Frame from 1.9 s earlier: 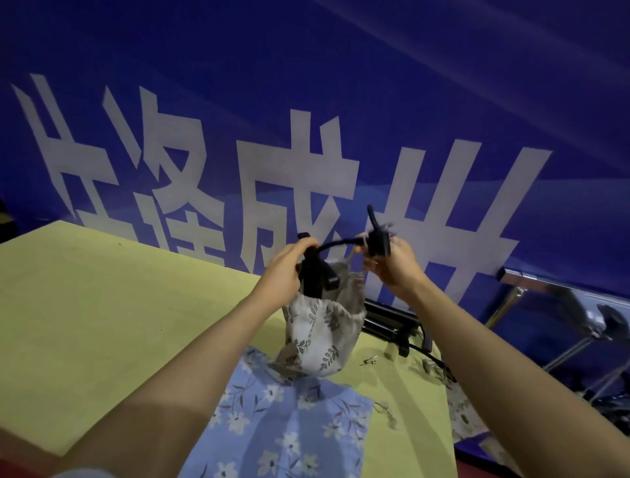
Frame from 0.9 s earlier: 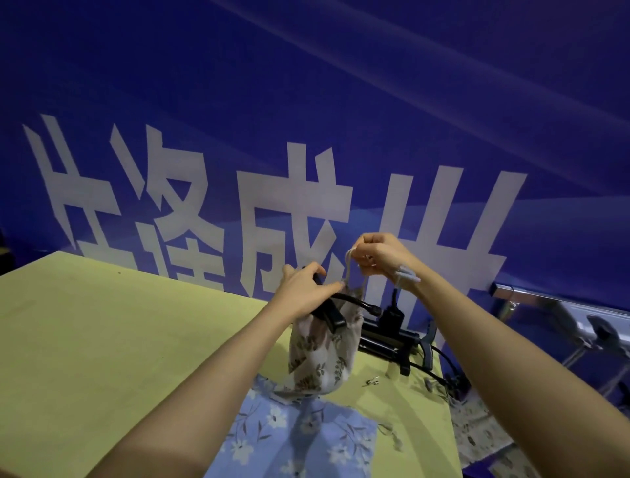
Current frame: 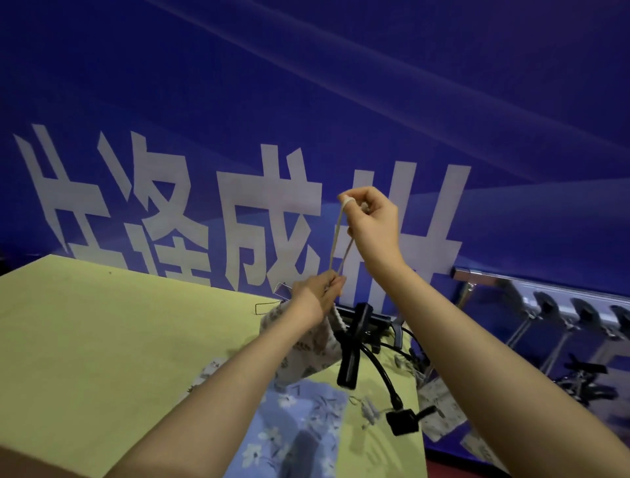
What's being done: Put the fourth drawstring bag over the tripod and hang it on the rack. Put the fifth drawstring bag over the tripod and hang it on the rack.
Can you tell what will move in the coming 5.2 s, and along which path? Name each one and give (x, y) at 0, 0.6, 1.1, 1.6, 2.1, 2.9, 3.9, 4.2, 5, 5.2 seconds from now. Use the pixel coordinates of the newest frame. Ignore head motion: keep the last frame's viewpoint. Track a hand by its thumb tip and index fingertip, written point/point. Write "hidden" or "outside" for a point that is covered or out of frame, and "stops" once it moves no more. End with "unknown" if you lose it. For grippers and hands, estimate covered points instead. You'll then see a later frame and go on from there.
leaf-print drawstring bag: (311, 352) (348, 392) (464, 435) (503, 456) outside (506, 430) (537, 436) stops
black hand pump: (350, 343) (452, 366) outside outside outside outside (608, 414) (608, 414) hidden hidden
blue floral drawstring bag: (285, 434) (285, 434) (285, 434) (285, 434) (285, 434) (285, 434) (285, 434) (285, 434) (273, 413) (273, 403)
left hand: (341, 277)/(339, 295) (428, 317)/(416, 332) (594, 333)/(569, 362) outside outside outside (444, 367)/(448, 374) (369, 377)/(373, 376) (339, 408)/(326, 410) (325, 391)/(318, 386)
right hand: (345, 194)/(341, 200) (494, 196)/(494, 201) outside outside outside outside (477, 372)/(473, 373) (404, 377)/(397, 380) (340, 394)/(339, 397) (333, 377)/(336, 382)

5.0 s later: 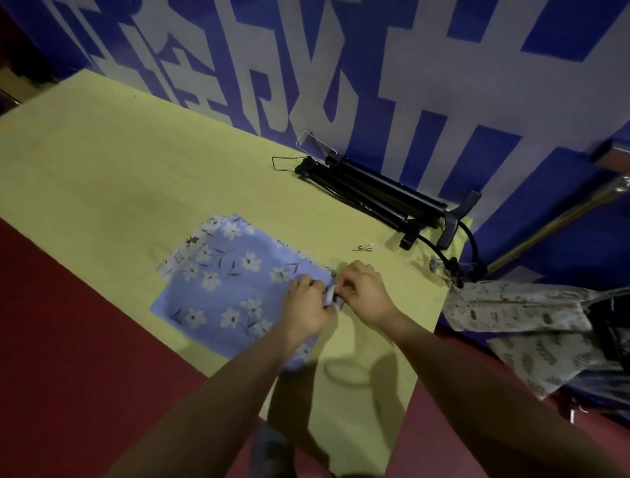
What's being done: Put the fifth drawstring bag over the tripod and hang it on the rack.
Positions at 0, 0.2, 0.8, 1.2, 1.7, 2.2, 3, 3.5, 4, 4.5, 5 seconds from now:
blue floral drawstring bag: (241, 294) (237, 289) (266, 280) (269, 285) (270, 275) (253, 254) (279, 243) (282, 243) (267, 249) (258, 243) (249, 252)
black hand pump: (356, 200) (356, 200) (356, 200) (356, 200) (356, 200) (356, 200) (357, 194) (354, 192) (361, 179) (382, 182) (360, 195)
small metal inflation needle: (366, 246) (366, 246) (362, 248) (367, 250) (359, 231) hidden hidden hidden hidden hidden hidden
left hand: (333, 300)/(320, 296) (316, 281)/(311, 273) (291, 226)/(296, 185) (297, 236)/(305, 203) (287, 232)/(306, 188) (271, 206)/(282, 153) (293, 192)/(304, 163) (296, 198)/(304, 167) (290, 194)/(299, 157) (277, 185)/(267, 148) (290, 194)/(306, 154)
right hand: (339, 286)/(337, 288) (333, 268)/(335, 274) (370, 253)/(366, 246) (374, 258)/(372, 249) (347, 223)/(347, 223) (310, 224)/(305, 208) (358, 202)/(370, 185) (358, 201)/(367, 186) (360, 190)/(377, 173) (371, 198)/(376, 178) (345, 213)/(351, 179)

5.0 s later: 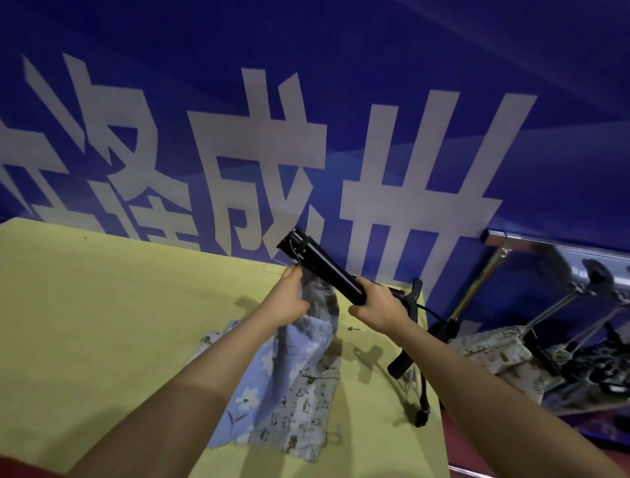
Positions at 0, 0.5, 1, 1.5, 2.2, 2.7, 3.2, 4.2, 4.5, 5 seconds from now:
blue floral drawstring bag: (278, 363) (264, 366) (262, 361) (256, 348) (262, 345) (252, 355) (246, 358) (253, 353) (247, 335) (228, 323)
black hand pump: (354, 291) (353, 300) (356, 282) (325, 238) (281, 225) (269, 245) (255, 286) (251, 269) (254, 262) (246, 233)
left hand: (302, 302)/(305, 267) (277, 294)/(281, 256) (311, 305)/(308, 265) (299, 271)/(289, 263) (279, 278)/(268, 266) (266, 291)/(256, 277) (238, 309)/(249, 270) (250, 236)/(253, 229) (259, 227)/(259, 219) (251, 226)/(243, 216)
right hand: (351, 307)/(346, 280) (361, 314)/(354, 296) (357, 299)/(348, 285) (316, 265)/(318, 252) (304, 270)/(309, 280) (271, 252)/(279, 229) (267, 262)/(269, 252) (285, 274)/(271, 255) (288, 211)/(285, 211) (280, 127)/(264, 157)

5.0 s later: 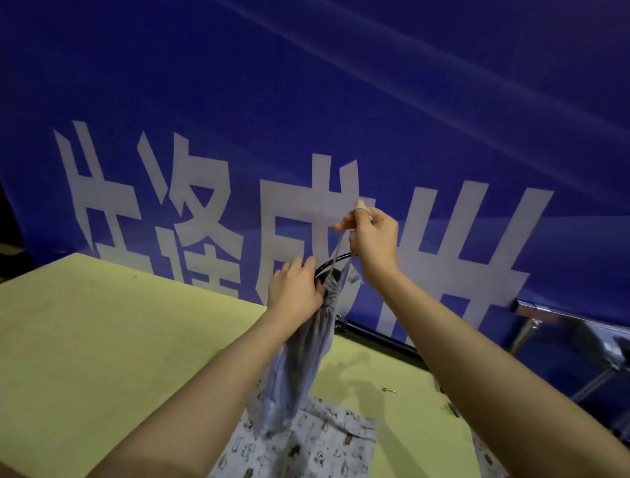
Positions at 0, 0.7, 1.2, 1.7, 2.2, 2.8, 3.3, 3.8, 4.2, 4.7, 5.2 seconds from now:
blue floral drawstring bag: (297, 360) (371, 372) (481, 406) outside outside outside outside outside outside stops
black hand pump: (327, 281) (398, 276) (552, 306) outside outside outside outside outside outside outside hidden
left hand: (319, 276)/(311, 267) (407, 285)/(395, 299) (542, 303)/(514, 313) outside outside outside outside outside outside (596, 431)/(623, 443) (458, 415)/(468, 418)
right hand: (360, 202)/(346, 223) (430, 209)/(412, 230) outside/(625, 250) outside outside outside outside outside outside outside (495, 411)/(491, 419)

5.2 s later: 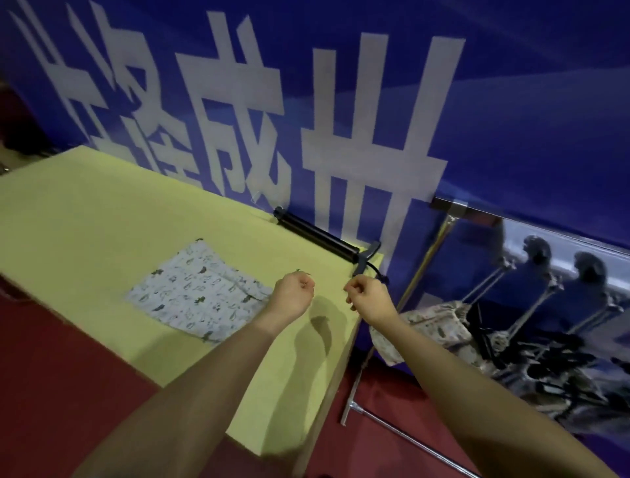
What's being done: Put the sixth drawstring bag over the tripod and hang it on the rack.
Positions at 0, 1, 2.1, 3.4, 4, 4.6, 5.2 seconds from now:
white animal-print drawstring bag: (197, 293) (207, 308) (218, 290) (224, 291) (222, 297) (236, 291) (241, 287)
black hand pump: (320, 237) (320, 237) (320, 237) (320, 237) (315, 248) (305, 233) (293, 246)
left hand: (306, 284)/(316, 288) (261, 309)/(250, 295) (233, 244)/(253, 224) (254, 250)/(262, 222) (248, 244)/(254, 217) (240, 238)/(240, 212) (232, 240)/(232, 203)
right hand: (350, 287)/(343, 293) (265, 300)/(261, 292) (297, 271)/(301, 259) (285, 239)/(289, 235) (302, 244)/(306, 232) (293, 232)/(298, 220) (276, 252)/(281, 235)

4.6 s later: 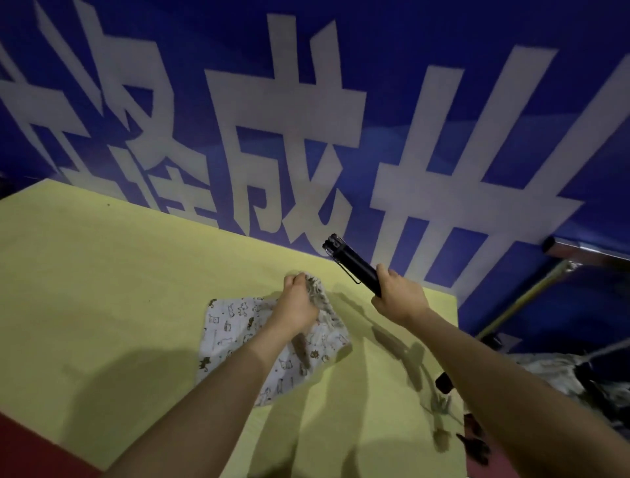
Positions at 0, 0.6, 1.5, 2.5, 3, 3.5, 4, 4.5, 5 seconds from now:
white animal-print drawstring bag: (276, 350) (281, 360) (280, 369) (281, 359) (274, 362) (292, 366) (310, 353) (314, 367) (315, 368)
black hand pump: (384, 288) (388, 317) (387, 331) (363, 254) (328, 238) (320, 222) (338, 226) (332, 281) (332, 288)
left hand: (312, 308)/(302, 270) (311, 318)/(299, 263) (313, 329)/(310, 266) (325, 297)/(314, 283) (314, 299)/(302, 274) (321, 286)/(307, 257) (336, 277)/(322, 251) (358, 235)/(328, 194) (355, 241)/(355, 214)
right hand: (376, 292)/(377, 274) (376, 330)/(375, 304) (377, 340)/(373, 320) (353, 302)/(352, 297) (329, 307)/(322, 303) (354, 252)/(346, 245) (339, 234)/(346, 226) (335, 289)/(340, 272) (374, 274)/(362, 263)

